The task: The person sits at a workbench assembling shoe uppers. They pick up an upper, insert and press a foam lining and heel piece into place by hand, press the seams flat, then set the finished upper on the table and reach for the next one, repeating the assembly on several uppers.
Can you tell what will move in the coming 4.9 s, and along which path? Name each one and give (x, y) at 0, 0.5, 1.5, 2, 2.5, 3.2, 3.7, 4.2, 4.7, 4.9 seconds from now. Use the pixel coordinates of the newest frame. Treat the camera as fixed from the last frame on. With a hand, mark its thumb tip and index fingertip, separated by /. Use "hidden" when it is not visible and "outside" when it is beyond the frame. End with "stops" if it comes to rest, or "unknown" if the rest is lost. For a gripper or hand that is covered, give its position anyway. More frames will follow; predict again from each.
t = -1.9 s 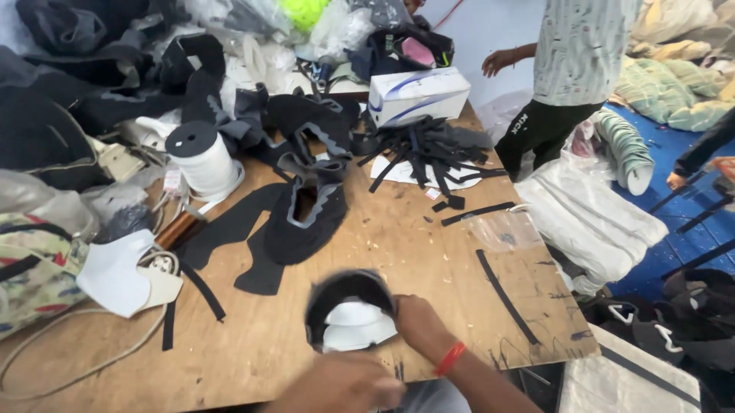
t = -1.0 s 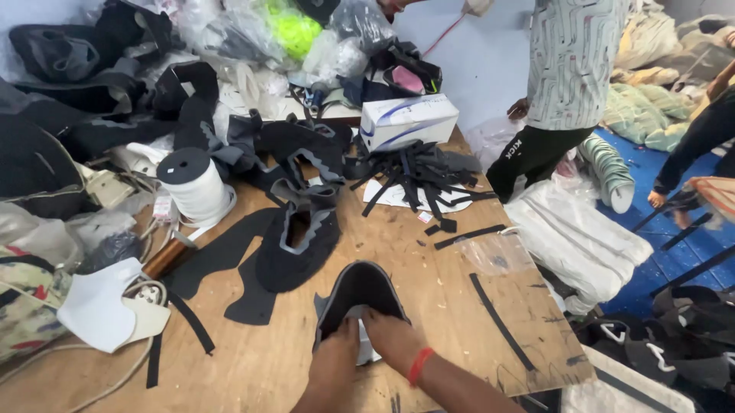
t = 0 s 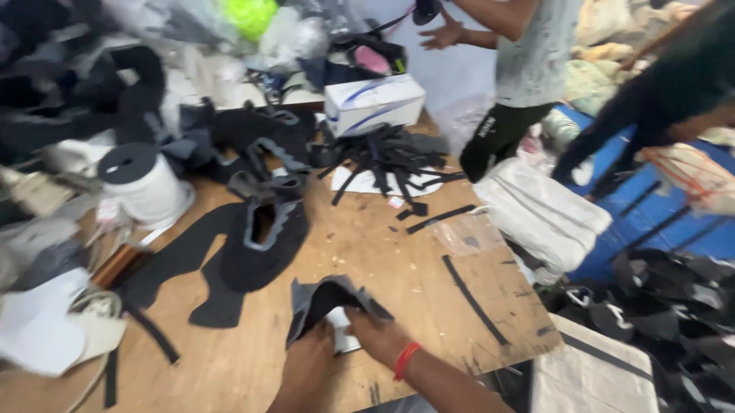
black shoe upper with grey trim: (333, 305) (331, 309) (336, 285) (343, 289) (347, 317) (363, 327) (341, 326) (330, 334) (334, 324) (346, 325)
left hand: (323, 345)/(326, 331) (335, 345)/(330, 310) (351, 341)/(339, 314) (351, 346)/(341, 319) (355, 343)/(346, 324) (366, 368)/(365, 353) (329, 365)/(336, 344) (337, 370)/(335, 345) (334, 354)/(338, 338) (341, 371)/(349, 344)
right hand: (348, 319)/(346, 318) (351, 318)/(344, 321) (342, 307)/(350, 308) (351, 311)/(353, 309) (344, 335)/(342, 332) (363, 362)/(358, 343) (370, 365)/(364, 339) (366, 362)/(351, 343) (363, 359)/(355, 345) (362, 368)/(358, 337)

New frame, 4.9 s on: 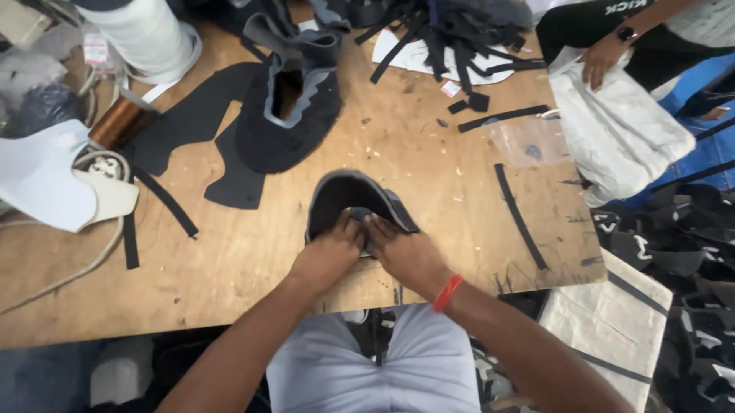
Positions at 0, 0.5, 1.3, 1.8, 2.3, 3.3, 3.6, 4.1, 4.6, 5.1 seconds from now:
black shoe upper with grey trim: (358, 206) (380, 223) (369, 214) (333, 231) (330, 245) (334, 228) (333, 245) (343, 242) (344, 245) (311, 260)
left hand: (350, 251)/(359, 225) (366, 272)/(376, 242) (376, 237)/(378, 213) (343, 237)/(345, 217) (346, 241)/(346, 226) (354, 226)/(355, 215) (341, 253)/(345, 244) (336, 269)/(337, 254) (364, 301)/(355, 275) (363, 287)/(363, 255)
right hand: (373, 252)/(371, 221) (399, 240)/(388, 228) (372, 260)/(374, 237) (365, 245)/(363, 230) (373, 261)/(357, 248) (370, 261)/(365, 247) (361, 283)/(359, 260) (359, 298)/(354, 254) (348, 272)/(337, 248) (342, 227)/(324, 211)

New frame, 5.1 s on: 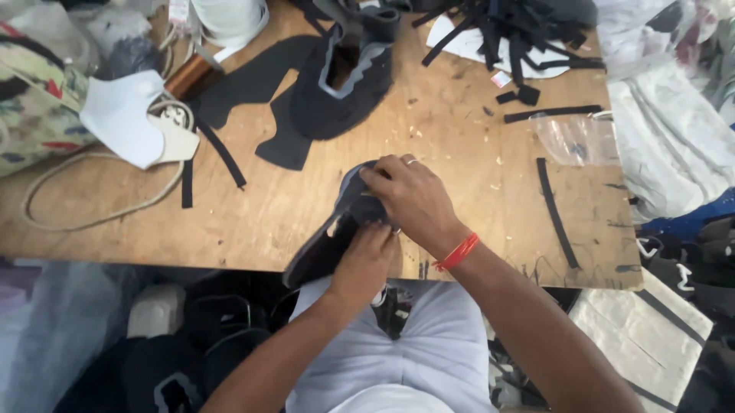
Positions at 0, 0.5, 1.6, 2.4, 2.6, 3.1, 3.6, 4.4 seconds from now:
black shoe upper with grey trim: (345, 220) (398, 202) (403, 201) (403, 206) (397, 213) (394, 204) (399, 227) hidden
black shoe upper with grey trim: (343, 78) (343, 78) (343, 78) (343, 78) (343, 78) (343, 78) (343, 78) (374, 95)
left hand: (388, 253)/(391, 223) (386, 244)/(371, 207) (366, 226)/(369, 210) (393, 258)/(380, 218) (396, 261)/(376, 224) (386, 293)/(382, 234) (370, 247)/(409, 216) (357, 107)/(359, 93)
right hand: (380, 188)/(366, 171) (392, 236)/(377, 215) (394, 206)/(391, 195) (404, 225)/(391, 201) (409, 243)/(393, 221) (387, 218)/(381, 201) (366, 270)/(348, 257) (407, 254)/(405, 249)

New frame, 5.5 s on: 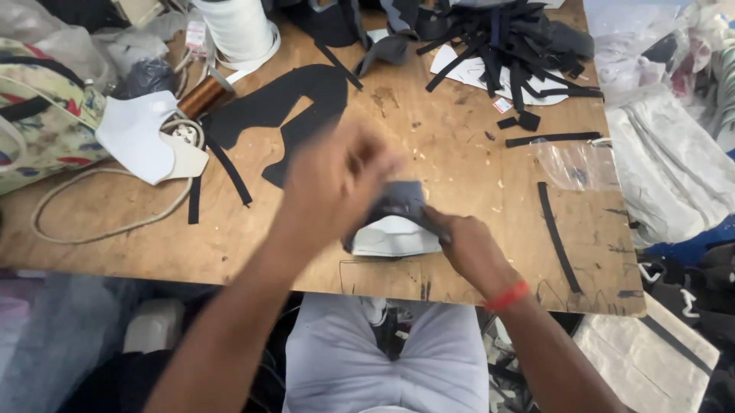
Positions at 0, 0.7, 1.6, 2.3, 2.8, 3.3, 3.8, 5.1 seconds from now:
black shoe upper with grey trim: (396, 218) (381, 183) (403, 183) (381, 188) (411, 177) (413, 178) (392, 172) (389, 185)
left hand: (394, 182)/(398, 161) (383, 231)/(373, 197) (416, 233)/(405, 200) (416, 240)/(422, 219) unknown
right hand: (443, 232)/(429, 208) (398, 219)/(395, 195) (406, 214)/(405, 207) (382, 202)/(387, 192) (383, 194)/(386, 181) (414, 221)/(411, 204) (415, 235)/(404, 200) (402, 235)/(398, 212)

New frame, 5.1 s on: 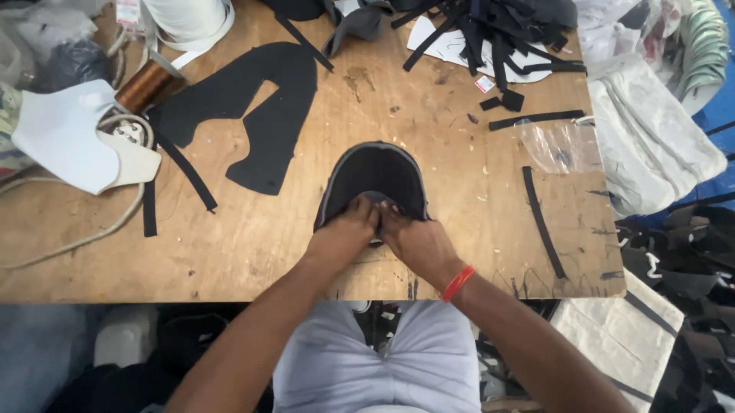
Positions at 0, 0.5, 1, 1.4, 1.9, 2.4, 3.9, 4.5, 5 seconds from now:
black shoe upper with grey trim: (371, 188) (380, 211) (382, 208) (353, 203) (342, 219) (343, 216) (362, 225) (368, 221) (331, 233)
left hand: (361, 228)/(370, 207) (364, 263)/(370, 224) (379, 268)/(393, 240) (370, 226)/(371, 221) (348, 230)/(358, 205) (358, 230)/(365, 202) (366, 248)/(370, 213) (372, 267)/(372, 234) (384, 254)/(385, 233)
right hand: (386, 234)/(382, 209) (405, 233)/(393, 218) (390, 230)/(384, 222) (372, 245)/(372, 217) (370, 227)/(361, 205) (382, 233)/(379, 227) (372, 285)/(377, 236) (371, 240)/(363, 214) (373, 205)/(357, 182)

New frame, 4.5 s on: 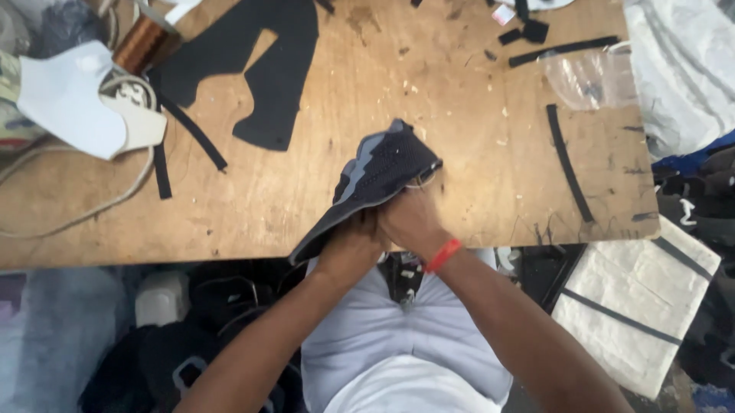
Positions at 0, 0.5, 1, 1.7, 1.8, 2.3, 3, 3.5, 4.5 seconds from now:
black shoe upper with grey trim: (370, 184) (331, 198) (393, 155) (389, 164) (390, 170) (394, 167) (395, 168) (390, 174) (368, 194)
left hand: (376, 230)/(374, 197) (387, 217)/(387, 195) (351, 191)/(360, 162) (359, 191)/(353, 180) (359, 195)/(354, 181) (363, 197)/(361, 184) (366, 201)/(369, 187) (390, 237)/(367, 188) (340, 205)/(378, 168)
right hand: (373, 203)/(364, 176) (373, 165)/(354, 141) (384, 169)/(369, 156) (376, 176)/(376, 157) (381, 173)/(379, 160) (389, 181)/(381, 161) (393, 177)/(383, 167) (399, 199)/(383, 187) (340, 274)/(327, 265)

